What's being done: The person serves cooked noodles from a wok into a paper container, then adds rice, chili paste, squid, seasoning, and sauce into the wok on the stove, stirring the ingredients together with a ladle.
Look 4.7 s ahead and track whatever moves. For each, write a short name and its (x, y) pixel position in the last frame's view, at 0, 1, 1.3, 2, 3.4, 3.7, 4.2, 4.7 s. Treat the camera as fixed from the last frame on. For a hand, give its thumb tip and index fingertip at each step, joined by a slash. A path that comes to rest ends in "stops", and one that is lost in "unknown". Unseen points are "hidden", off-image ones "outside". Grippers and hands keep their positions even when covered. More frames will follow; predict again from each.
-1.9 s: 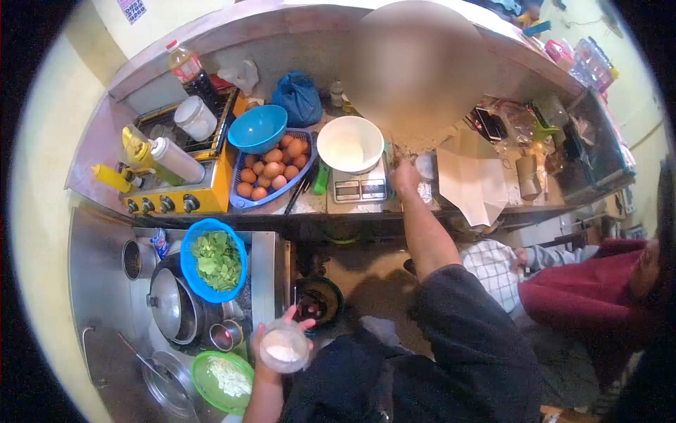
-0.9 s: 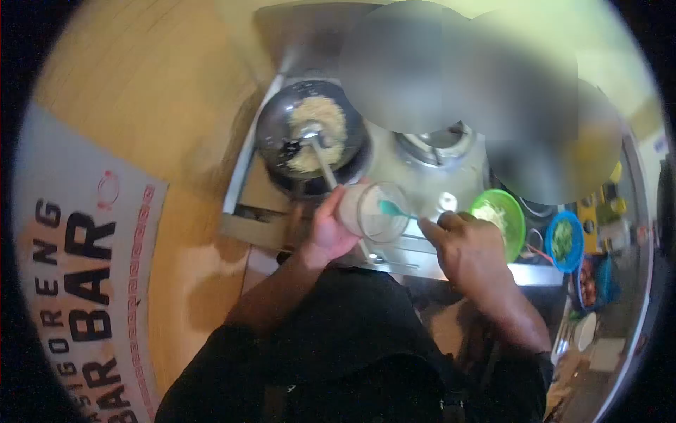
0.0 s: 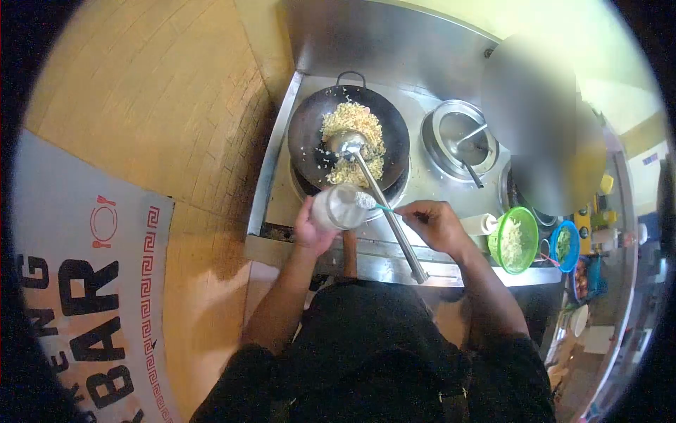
clear seasoning jar: (338, 208) (332, 200) (333, 199) (340, 190) (476, 256) (543, 298) (550, 315) (567, 331)
white jar lid: hidden hidden hidden hidden hidden hidden (559, 356) (579, 333)
small teal spoon: (378, 206) (348, 212) (367, 200) (367, 201) (560, 327) (562, 342) stops
left hand: (306, 198)/(331, 188) (300, 186)/(321, 176) (303, 184)/(323, 173) (308, 179)/(331, 168) (483, 244)/(487, 235) (550, 284)/(549, 287) (556, 302)/(554, 314) (566, 321)/(562, 331)
right hand: (406, 218)/(400, 212) (375, 223)/(363, 215) (393, 219)/(379, 213) (392, 219)/(382, 208) (545, 332)/(554, 328) (559, 339)/(561, 341) (554, 360)/(563, 352) (572, 337)/(581, 327)

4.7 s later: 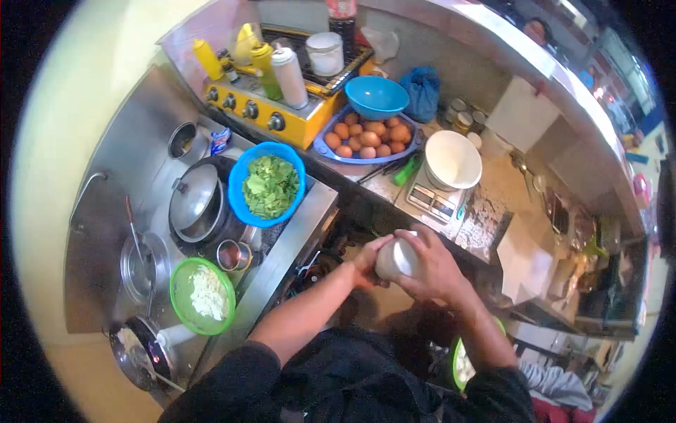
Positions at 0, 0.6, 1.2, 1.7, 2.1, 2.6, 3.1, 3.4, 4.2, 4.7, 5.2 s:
clear seasoning jar: (393, 261) (468, 224) hidden hidden hidden hidden hidden hidden hidden hidden hidden
white jar lid: (406, 256) (478, 218) hidden hidden hidden hidden hidden hidden hidden hidden hidden
long steel wok ladle: (162, 378) (162, 378) (165, 374) (168, 348) (163, 360) (164, 374) (155, 360) (161, 361) (152, 350) (147, 359) (145, 338)
black wok with wooden handle: (134, 354) (134, 354) (134, 354) (135, 353) (136, 353) (136, 361) (136, 370) (134, 362) (134, 363) (135, 375) (132, 366)
left hand: (388, 236)/(408, 248) (450, 259)/(442, 216) (170, 402)/(166, 398) (175, 407)/(178, 406) (175, 404)/(178, 406) (167, 407)/(169, 408) (164, 415)/(169, 418) (168, 408)/(170, 411) (167, 408)/(170, 408) (165, 418)/(167, 418) (170, 412)/(171, 410)
right hand: (405, 271)/(410, 229) (486, 214)/(493, 203) (225, 315)/(226, 288) (177, 388)/(159, 376) (161, 398)/(149, 387) (162, 416)/(151, 402) (159, 406)/(149, 395) (158, 400)/(149, 389) (158, 393)/(146, 381) (145, 396)/(135, 387) (149, 381)/(141, 371)

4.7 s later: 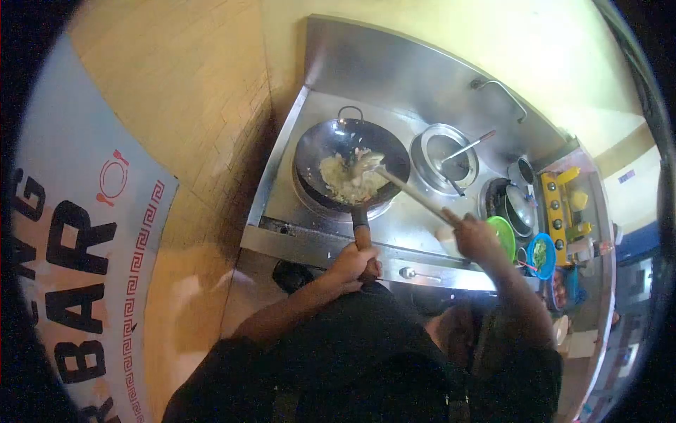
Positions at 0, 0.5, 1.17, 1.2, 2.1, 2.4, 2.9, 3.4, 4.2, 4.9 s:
long steel wok ladle: (412, 194) (398, 173) (409, 199) (408, 201) (384, 215) (363, 220) (388, 200) (337, 187) (284, 185) (288, 186)
black wok with wooden handle: (352, 162) (349, 151) (353, 158) (352, 156) (364, 152) (351, 152) stops
tall white squeeze bottle: (580, 247) (580, 247) (580, 247) (580, 247) (580, 247) (580, 247) (589, 245) (442, 147) (367, 113) (363, 114)
left hand: (373, 248)/(371, 250) (356, 241)/(354, 241) (372, 243)/(370, 245) (371, 243)/(369, 244) (392, 221)/(393, 229) (366, 217)/(364, 228) (397, 216)/(392, 222) (348, 226)/(340, 227) (289, 235)/(283, 233) (291, 236)/(284, 234)
right hand: (458, 233)/(448, 210) (415, 212)/(416, 194) (439, 239)/(433, 215) (442, 242)/(436, 218) (435, 242)/(434, 235) (569, 251)/(572, 257) (564, 246)/(573, 244) (459, 155)/(457, 140) (380, 112)/(380, 104) (375, 116)/(377, 107)

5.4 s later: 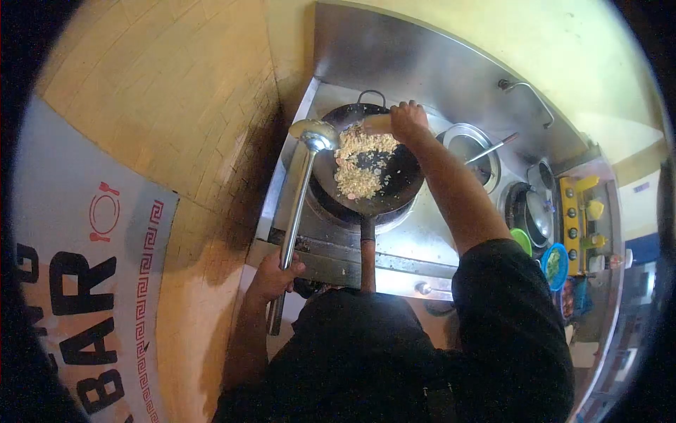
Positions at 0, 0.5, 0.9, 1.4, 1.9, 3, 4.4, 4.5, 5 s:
long steel wok ladle: (297, 209) (306, 211) (313, 214) (328, 214) (362, 221) (387, 217) (319, 233) (325, 232) (379, 219)
tall white squeeze bottle: (383, 124) (393, 124) (398, 130) (461, 149) (600, 278) (594, 267) stops
short cream squeeze bottle: (469, 244) (469, 244) (469, 244) (469, 244) (469, 244) (469, 244) (412, 187) (418, 193) (478, 245)
left hand: (302, 266)/(295, 261) (307, 269)/(300, 261) (318, 263)/(311, 259) (336, 256)/(328, 251) (371, 219)/(363, 227) (396, 231)/(387, 236) (331, 264)/(324, 258) (336, 262)/(330, 256) (387, 233)/(384, 237)
right hand: (398, 126)/(399, 115) (405, 126)/(407, 118) (410, 129)/(412, 122) (472, 165)/(468, 164) (587, 279)/(591, 274) (474, 267)/(488, 250) (429, 192)/(432, 180) (432, 206)/(437, 190) (463, 254)/(478, 242)

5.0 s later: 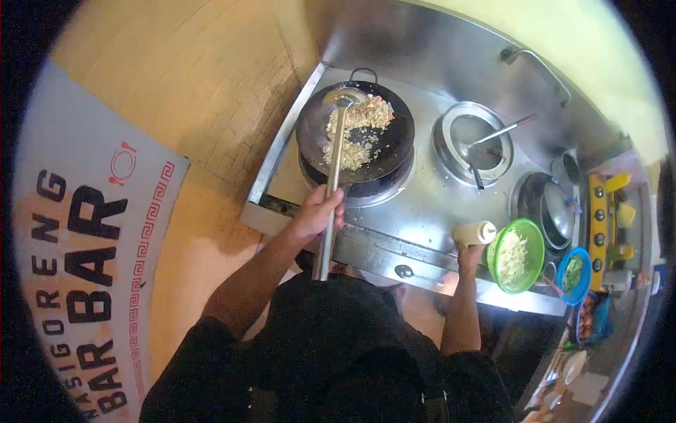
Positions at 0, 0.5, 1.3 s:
long steel wok ladle: (334, 178) (372, 155) (387, 196)
left hand: (340, 192)/(341, 198) (367, 182)/(349, 166) (346, 226)/(344, 232)
right hand: (457, 240)/(476, 229) (382, 208)/(388, 177) (414, 262)/(416, 229)

